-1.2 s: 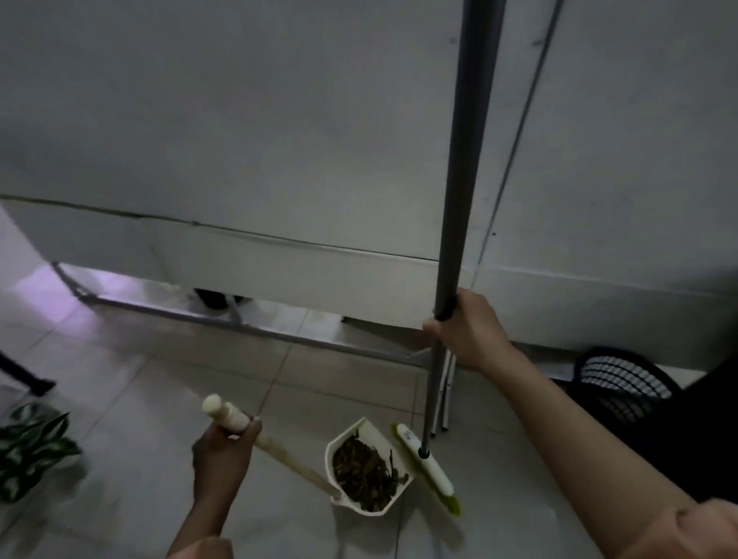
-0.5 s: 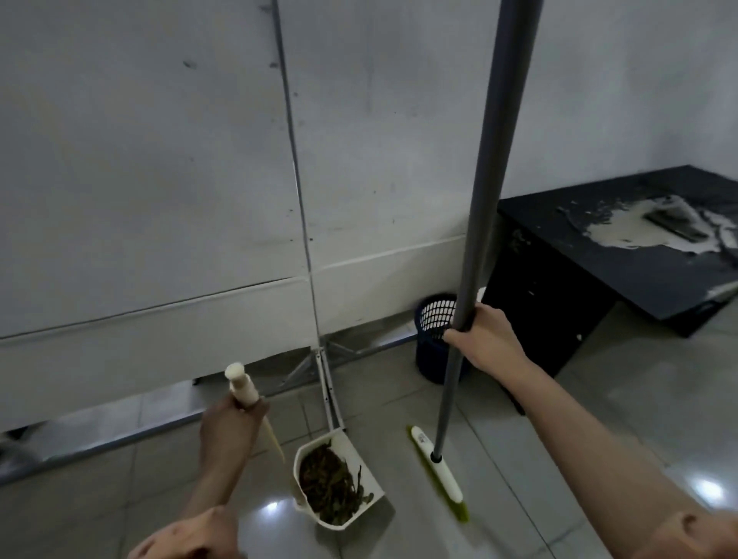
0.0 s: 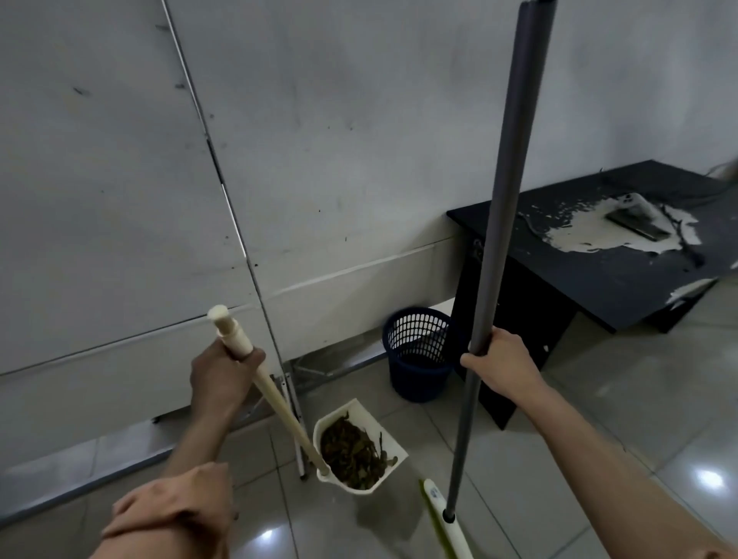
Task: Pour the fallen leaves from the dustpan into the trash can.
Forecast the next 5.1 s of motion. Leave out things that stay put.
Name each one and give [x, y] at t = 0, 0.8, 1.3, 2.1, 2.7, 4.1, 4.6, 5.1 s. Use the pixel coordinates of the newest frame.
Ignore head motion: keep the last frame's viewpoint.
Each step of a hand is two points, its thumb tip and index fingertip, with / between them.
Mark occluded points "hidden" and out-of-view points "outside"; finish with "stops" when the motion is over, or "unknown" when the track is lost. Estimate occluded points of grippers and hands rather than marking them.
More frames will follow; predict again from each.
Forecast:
cream long-handled dustpan: [355, 449] [493, 294] [542, 206] [650, 195] [637, 234] [585, 231] [576, 242] [557, 256]
gray-handled broom with green bristles: [479, 340] [533, 311] [538, 298] [576, 283] [601, 292] [598, 295] stops
pile of dry leaves: [353, 454] [423, 337] [465, 270] [543, 257] [565, 269] [539, 255] [541, 266] hidden
left hand: [259, 351]/[247, 352] [313, 178]/[297, 175] [407, 158]/[387, 162] [538, 178]/[521, 170] [577, 229]/[569, 217] [558, 291]/[569, 267] [566, 308]/[571, 293] [569, 342]/[580, 330]
right hand: [458, 357]/[465, 345] [514, 326]/[525, 318] [521, 311]/[529, 300] [563, 300]/[573, 288] [588, 306]/[599, 294] [584, 309]/[592, 298] stops

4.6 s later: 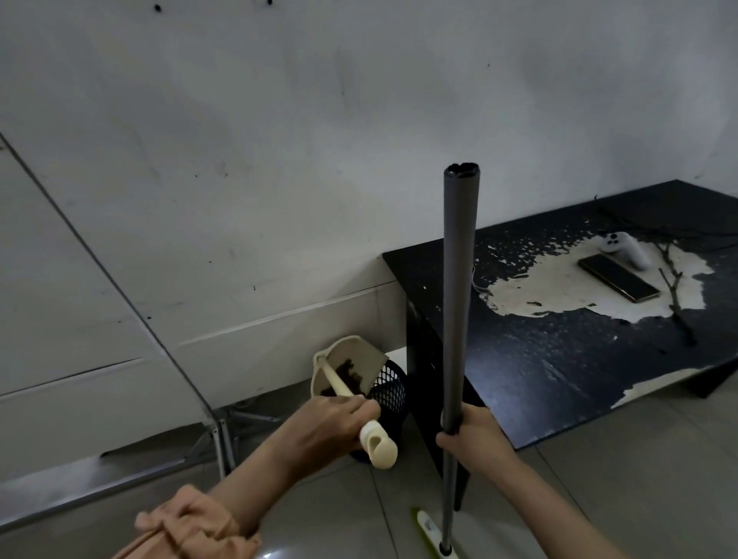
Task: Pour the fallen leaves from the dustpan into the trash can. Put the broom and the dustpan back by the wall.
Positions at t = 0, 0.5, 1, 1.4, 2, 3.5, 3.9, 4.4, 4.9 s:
cream long-handled dustpan: [349, 367] [345, 376] [332, 385] [276, 434] [98, 477] [199, 379] [208, 370] [183, 370] [183, 370]
gray-handled broom with green bristles: [452, 417] [446, 418] [435, 420] [410, 417] [327, 390] [278, 319] [282, 314] [247, 295] [206, 276]
left hand: [369, 446]/[372, 427] [359, 502]/[372, 488] [322, 405]/[316, 390] [216, 331]/[209, 315] [89, 314]/[71, 302] [201, 327]/[200, 313] [212, 303]/[207, 287] [195, 313]/[199, 298] [161, 238]/[165, 224]
right hand: [436, 437]/[439, 429] [430, 438]/[433, 430] [421, 441]/[424, 432] [399, 440]/[400, 432] [319, 412]/[321, 402] [268, 338]/[268, 330] [268, 333]/[270, 326] [236, 313]/[238, 308] [192, 297]/[192, 291]

